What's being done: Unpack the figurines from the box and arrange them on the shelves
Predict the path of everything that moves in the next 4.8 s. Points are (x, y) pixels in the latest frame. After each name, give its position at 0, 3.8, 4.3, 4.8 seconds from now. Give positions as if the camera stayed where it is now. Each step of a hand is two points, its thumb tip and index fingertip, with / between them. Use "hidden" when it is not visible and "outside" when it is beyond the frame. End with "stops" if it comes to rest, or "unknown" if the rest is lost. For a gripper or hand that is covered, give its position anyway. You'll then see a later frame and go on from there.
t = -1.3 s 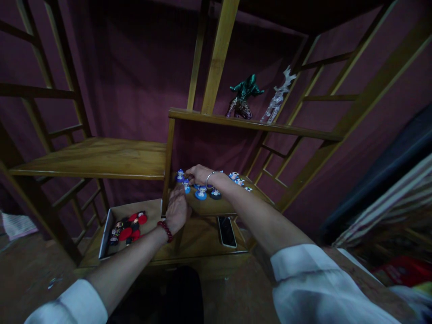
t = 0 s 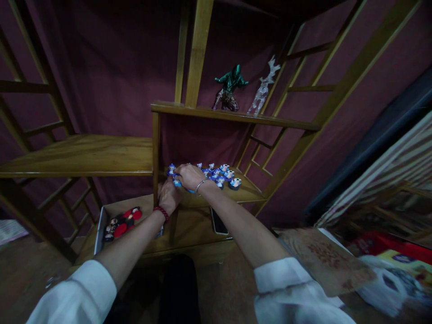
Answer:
small blue and purple figurine: (178, 175) (190, 177) stops
right hand: (177, 178)/(175, 176) (193, 200)/(187, 197) stops

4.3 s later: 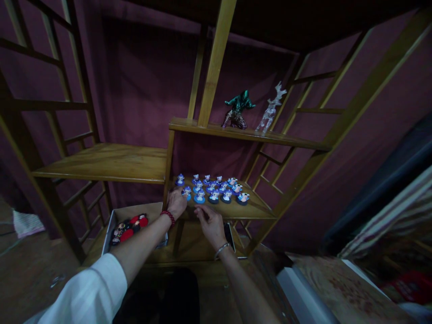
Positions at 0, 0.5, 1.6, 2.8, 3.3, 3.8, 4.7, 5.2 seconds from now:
left hand: (186, 195)/(186, 191) (186, 197)/(185, 193) (182, 204)/(184, 191) (182, 212)/(188, 197) (182, 210)/(188, 197) (182, 211)/(188, 197) (182, 211)/(188, 200) (175, 227)/(188, 218)
right hand: (200, 211)/(195, 208) (200, 211)/(195, 207) (196, 177)/(191, 173) (186, 181)/(182, 176) (187, 185)/(182, 181) (188, 186)/(183, 181) (191, 177)/(188, 174) (179, 191)/(176, 190)

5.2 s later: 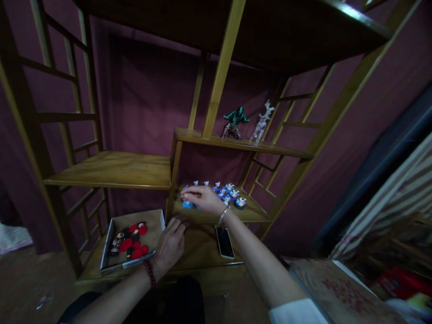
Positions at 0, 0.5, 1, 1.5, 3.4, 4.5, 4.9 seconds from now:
left hand: (180, 232)/(193, 223) (151, 264)/(165, 256) (129, 276)/(142, 272) (125, 281)/(138, 275) (125, 253)/(128, 248) stops
right hand: (185, 197)/(180, 196) (158, 259)/(150, 257) (137, 272)/(127, 267) (139, 277)/(130, 269) (135, 256)/(138, 246) (138, 247)/(138, 246) (136, 242)/(139, 239)

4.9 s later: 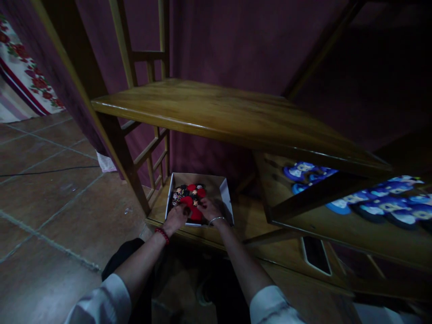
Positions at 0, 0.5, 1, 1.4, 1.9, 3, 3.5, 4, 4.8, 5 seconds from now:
black figurine on red base: (197, 206) (197, 206) (202, 204) (207, 194) (204, 192) (201, 200) (202, 204) (205, 206) (208, 203) (209, 201)
left hand: (185, 212)/(188, 207) (184, 206)/(187, 203) (184, 202)/(185, 197) (188, 210)/(192, 208) (192, 212)/(195, 211) (198, 202)/(199, 199) (202, 206)/(201, 206) (203, 209)/(205, 207) (202, 207)/(206, 204) (199, 207)/(202, 204)
right hand: (197, 208)/(198, 204) (196, 206)/(198, 202) (201, 205)/(200, 201) (205, 195)/(207, 190) (202, 194)/(203, 189) (202, 204)/(197, 195) (204, 205)/(203, 198) (207, 207)/(207, 200) (210, 203)/(211, 199) (211, 201)/(212, 196)

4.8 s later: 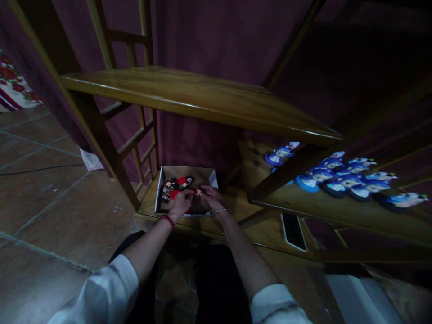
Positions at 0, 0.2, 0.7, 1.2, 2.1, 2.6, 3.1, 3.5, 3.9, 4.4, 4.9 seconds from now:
left hand: (192, 197)/(195, 194) (189, 198)/(192, 195) (190, 202)/(194, 203) unknown
right hand: (199, 192)/(200, 189) (200, 191)/(201, 186) (197, 190)/(197, 186) (194, 191)/(194, 186) (194, 191)/(193, 187) (193, 191)/(190, 187) (194, 191)/(190, 187) (194, 191)/(189, 188) (194, 191)/(189, 188) (197, 190)/(194, 186) (198, 191)/(198, 186)

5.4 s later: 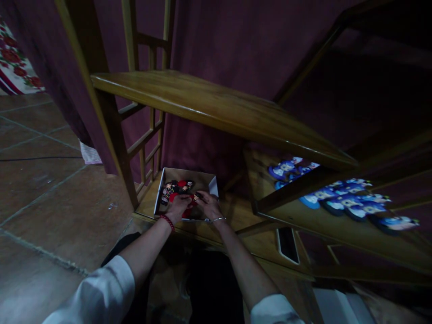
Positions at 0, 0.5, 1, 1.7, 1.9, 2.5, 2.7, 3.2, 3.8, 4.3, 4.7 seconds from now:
left hand: (192, 199)/(192, 198) (195, 203)/(194, 202) (193, 204)/(193, 202) (192, 204)/(195, 203) (193, 203)/(195, 203) (194, 205)/(201, 199) (193, 206)/(199, 202) (193, 204)/(199, 203) (191, 205)/(196, 204) (193, 206)/(199, 202) (195, 209)/(199, 204)
right hand: (197, 200)/(196, 193) (197, 203)/(196, 198) (198, 205)/(197, 197) (199, 202)/(197, 198) (200, 203)/(197, 198) (202, 207)/(196, 198) (203, 206)/(196, 200) (203, 206)/(195, 199) (200, 207)/(197, 201) stops

